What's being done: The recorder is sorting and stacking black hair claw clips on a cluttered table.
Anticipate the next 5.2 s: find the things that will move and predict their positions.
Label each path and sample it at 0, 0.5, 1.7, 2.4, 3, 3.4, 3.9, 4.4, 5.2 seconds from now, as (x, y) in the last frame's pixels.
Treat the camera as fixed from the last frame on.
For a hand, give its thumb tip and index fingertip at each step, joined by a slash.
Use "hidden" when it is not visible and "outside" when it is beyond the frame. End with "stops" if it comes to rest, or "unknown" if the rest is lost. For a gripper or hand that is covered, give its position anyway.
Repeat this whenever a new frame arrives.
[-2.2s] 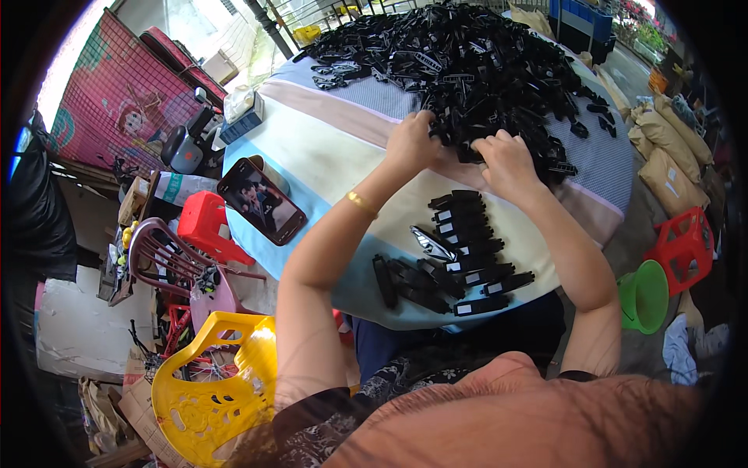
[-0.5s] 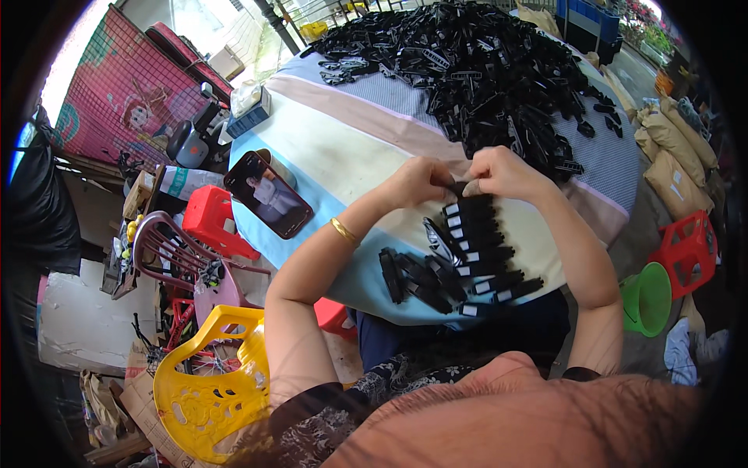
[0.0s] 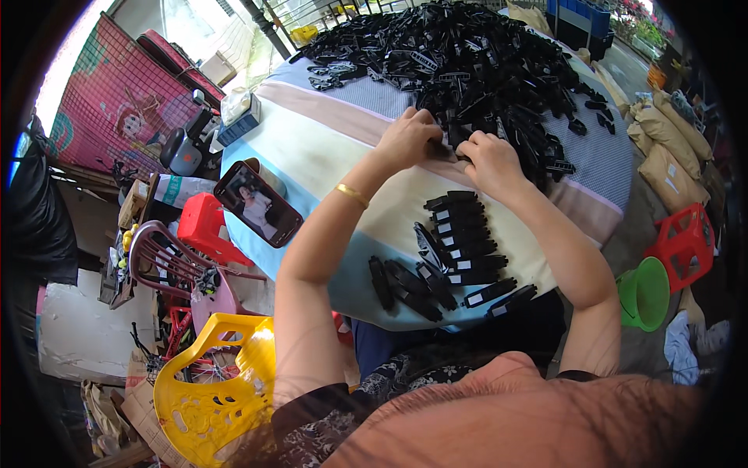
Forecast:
black hair clip: (437, 147) (424, 176) (448, 185) (453, 202) (453, 202) (453, 202) (453, 202) (453, 202) hidden
black hair clip: hidden hidden hidden (450, 128) (436, 176) (446, 178) (457, 200) stops
black hair clip: hidden hidden hidden hidden hidden hidden hidden (443, 114) (424, 183)
left hand: (420, 146)/(437, 140) (429, 189)/(425, 164) (437, 194)/(432, 182) (457, 130)/(441, 132) (429, 187)/(433, 173) (431, 187)/(431, 176) (446, 172)/(443, 164) (446, 128)/(442, 114) (408, 174)/(422, 157)
right hand: (465, 164)/(463, 156) (474, 166)/(473, 157) (468, 184)/(462, 175) (479, 150)/(469, 133) (461, 182)/(459, 170) (473, 178)/(472, 169) (477, 152)/(468, 136) (482, 156)/(472, 145) (476, 199)/(466, 191)

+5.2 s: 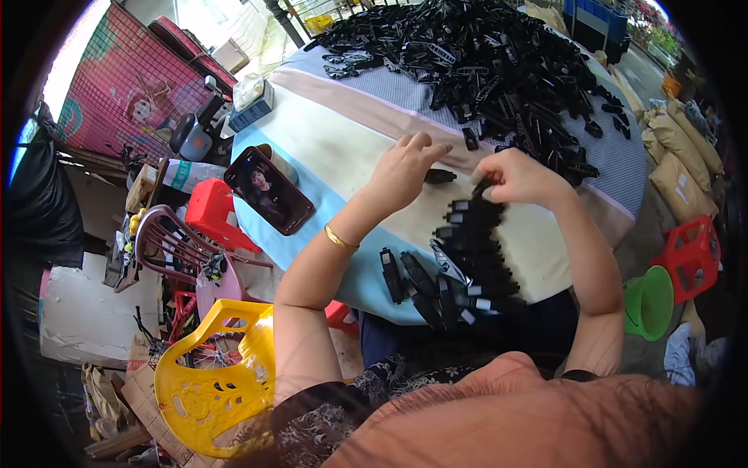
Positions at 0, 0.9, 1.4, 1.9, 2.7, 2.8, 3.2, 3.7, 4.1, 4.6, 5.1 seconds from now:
black hair clip: (439, 177) (464, 181) (475, 202) (471, 214) stops
black hair clip: hidden hidden hidden hidden (440, 182) (440, 185) (457, 193) (461, 194) (465, 210) stops
black hair clip: hidden hidden hidden hidden (457, 164) (457, 164) (457, 164) (457, 164) (458, 164) (459, 179) (459, 175)
left hand: (422, 167)/(437, 151) (445, 188)/(446, 173) (454, 203)/(450, 196) (442, 107)/(433, 96) (427, 178)/(441, 156) (426, 181)/(442, 160) (441, 197)/(440, 184) (450, 198)/(446, 187) (448, 171)/(457, 154) (443, 185)/(447, 172) (443, 185)/(448, 168)
right hand: (491, 195)/(480, 187) (496, 178)/(484, 169) (490, 174)/(480, 165) (475, 162)/(468, 156) (477, 182)/(489, 171) (482, 187)/(488, 176) (489, 183)/(485, 174) (486, 192)/(475, 185) (476, 153)/(468, 133) (480, 163)/(465, 149) (479, 176)/(473, 171)

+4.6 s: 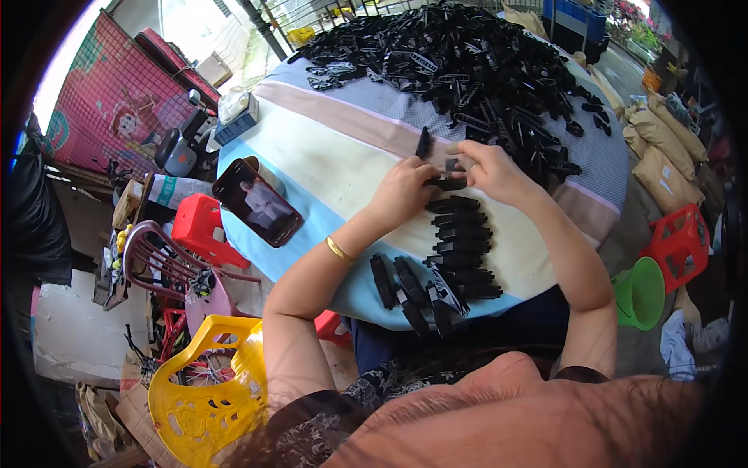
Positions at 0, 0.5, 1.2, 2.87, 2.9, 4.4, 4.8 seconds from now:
black hair clip: (446, 184) (446, 180) (455, 196) (458, 207) (458, 207) hidden hidden
black hair clip: (423, 143) (423, 143) (423, 143) (454, 178) (454, 178) (465, 192) hidden
left hand: (432, 190)/(435, 177) (431, 190)/(436, 173) (441, 198)/(438, 185) (438, 186)/(436, 175) (440, 187)/(439, 176) (443, 177)/(442, 163) (443, 188)/(447, 175)
right hand: (467, 167)/(452, 154) (467, 180)/(460, 175) (470, 179)/(463, 173) (472, 177)/(463, 169) (470, 179)/(461, 171) (496, 168)/(493, 166) (497, 167)/(493, 159)

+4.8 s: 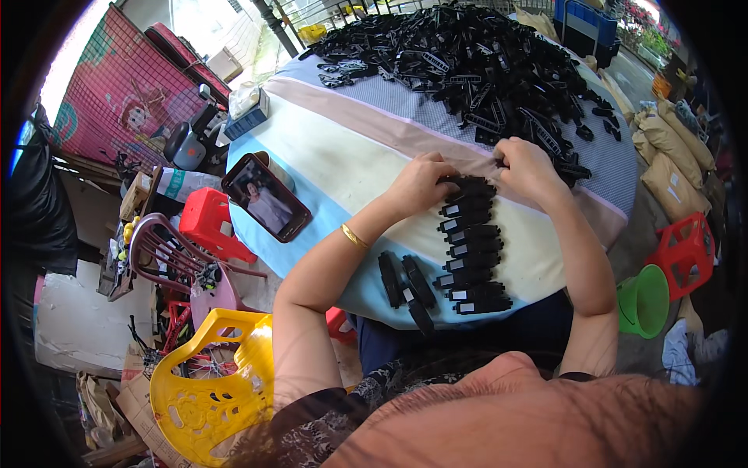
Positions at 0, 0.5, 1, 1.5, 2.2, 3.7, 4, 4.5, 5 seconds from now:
right hand: (504, 169)/(500, 161) (496, 165)/(489, 154) (476, 165)/(468, 163) (485, 174)/(480, 165) (483, 185)/(477, 173) (493, 160)/(485, 152) (480, 171)/(470, 165) (483, 182)/(476, 172) (479, 183)/(463, 177)

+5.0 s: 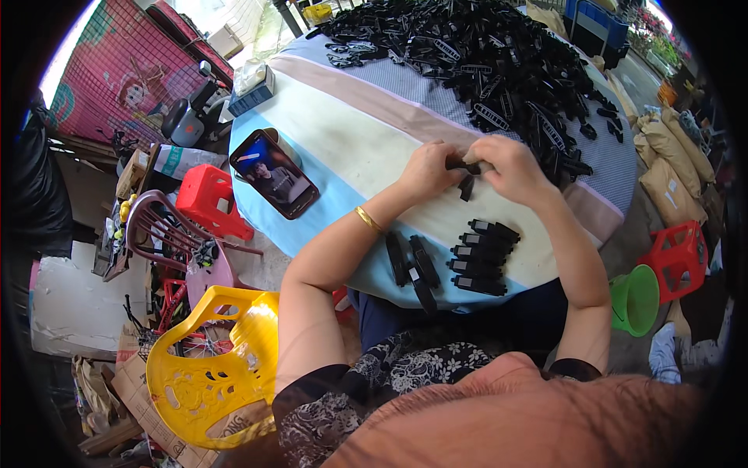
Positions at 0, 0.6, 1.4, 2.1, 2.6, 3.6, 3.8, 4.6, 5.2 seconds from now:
black hair clip: (464, 166) (469, 170) (476, 174) (510, 226) stops
small black clip piece: hidden hidden hidden hidden (488, 171) (488, 171) (488, 171) (473, 171) (474, 182)
left hand: (457, 174)/(453, 163) (461, 181)/(457, 166) (460, 179)/(457, 168) (490, 224)/(491, 214) (466, 165)/(475, 149) (459, 182)/(453, 161) (451, 140)/(439, 133) (453, 191)/(452, 172) (440, 195)/(443, 182)
right hand: (486, 170)/(471, 164) (497, 166)/(492, 154) (507, 177)/(497, 168) (531, 165)/(552, 136) (494, 124)/(499, 111) (511, 161)/(503, 144) (510, 150)/(503, 134) (482, 178)/(472, 162) (481, 190)/(479, 178)

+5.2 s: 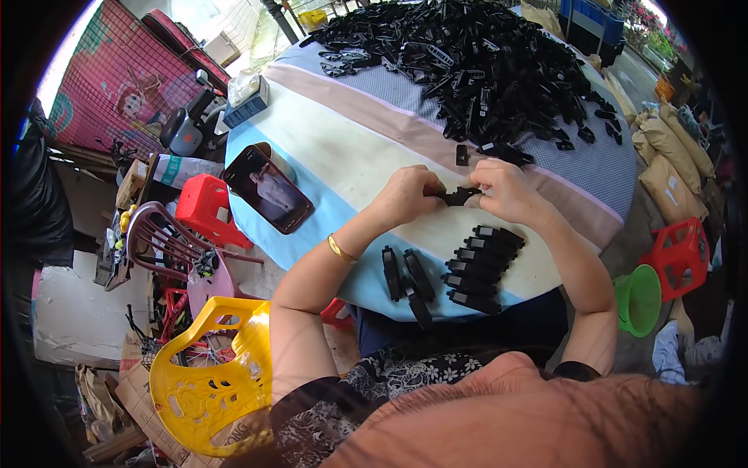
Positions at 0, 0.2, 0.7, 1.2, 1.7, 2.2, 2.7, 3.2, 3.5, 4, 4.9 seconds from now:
black hair clip: (457, 198) (458, 197) (482, 223) (477, 226) stops
black hair clip: hidden hidden hidden (496, 157) (474, 184) (478, 185) (484, 209) (474, 197) stops
black hair clip: hidden hidden hidden hidden hidden hidden hidden (471, 127) (460, 161) (452, 176) (496, 201)
left hand: (434, 206)/(437, 192) (436, 204)/(437, 190) (462, 233)/(463, 219) (477, 154)/(479, 144) (459, 193)/(464, 179) (458, 191)/(457, 178) (465, 216)/(463, 206) (474, 129)/(459, 117) (458, 171)/(451, 151) (445, 173)/(456, 156) (468, 175)/(462, 168)
right hand: (476, 200)/(474, 187) (481, 199)/(477, 189) (516, 156)/(508, 141) (521, 167)/(515, 149) (496, 170)/(486, 165) (509, 184)/(502, 179) (470, 175)/(466, 163) (507, 153)/(497, 138) (498, 147)/(491, 123) (504, 170)/(498, 160) (506, 166)/(507, 148)

